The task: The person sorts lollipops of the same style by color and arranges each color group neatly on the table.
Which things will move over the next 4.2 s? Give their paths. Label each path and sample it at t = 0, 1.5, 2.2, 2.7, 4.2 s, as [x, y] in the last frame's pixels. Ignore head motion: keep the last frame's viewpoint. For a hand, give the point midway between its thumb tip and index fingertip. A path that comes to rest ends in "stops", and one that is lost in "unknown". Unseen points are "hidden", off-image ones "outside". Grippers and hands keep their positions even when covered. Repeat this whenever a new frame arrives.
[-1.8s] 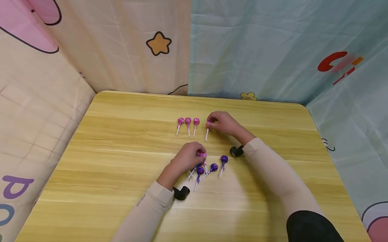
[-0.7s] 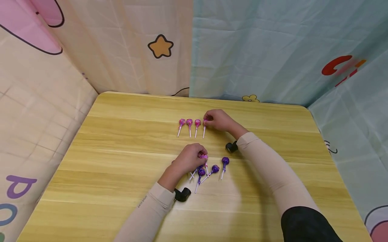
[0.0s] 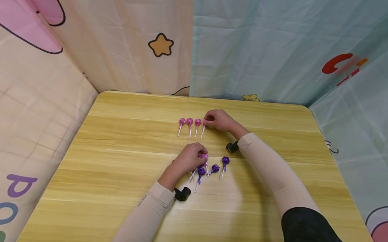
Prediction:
pink lollipop: [206, 160] [206, 161] [206, 157] [204, 146] [215, 127]
left hand: [206, 158] [206, 158] [206, 154] [205, 143] [216, 124]
right hand: [203, 122] [210, 123] [219, 134] [224, 149] [224, 161]

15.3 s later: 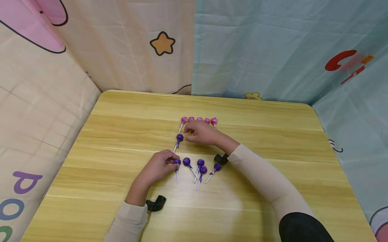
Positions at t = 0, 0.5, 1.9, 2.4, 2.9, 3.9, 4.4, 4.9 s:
purple lollipop: [177, 167] [177, 166] [186, 142] stops
left hand: [178, 164] [177, 164] [186, 139] [190, 138] stops
right hand: [184, 136] [202, 140] [220, 161] [219, 164] [218, 165] [216, 165] stops

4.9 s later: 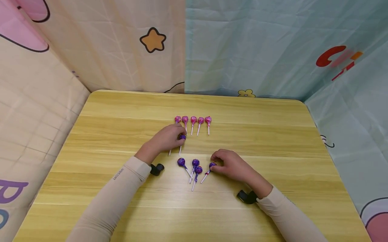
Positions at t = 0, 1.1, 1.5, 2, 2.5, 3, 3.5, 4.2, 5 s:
purple lollipop: [210, 169] [211, 169] [211, 169] [211, 168] [210, 166] [208, 163] [206, 157] [200, 149] [189, 144]
left hand: [184, 139] [183, 138] [184, 139] [183, 144] [182, 150] [184, 159] [183, 161] [182, 163] [183, 165]
right hand: [209, 166] [210, 167] [210, 168] [210, 167] [209, 164] [209, 160] [206, 154] [200, 146] [188, 140]

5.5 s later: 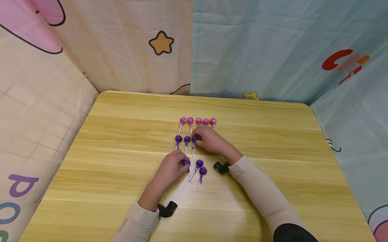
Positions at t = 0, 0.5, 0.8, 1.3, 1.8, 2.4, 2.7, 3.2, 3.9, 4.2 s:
purple lollipop: [188, 167] [188, 167] [188, 166] [188, 166] [188, 165] [187, 161] [186, 159] [193, 153] [203, 143] [203, 142]
left hand: [187, 165] [188, 165] [188, 164] [188, 164] [188, 163] [187, 159] [187, 157] [194, 150] [204, 140] [205, 139]
right hand: [192, 140] [193, 139] [194, 140] [196, 140] [202, 144] [207, 160] [206, 166] [205, 170] [202, 172] [202, 171]

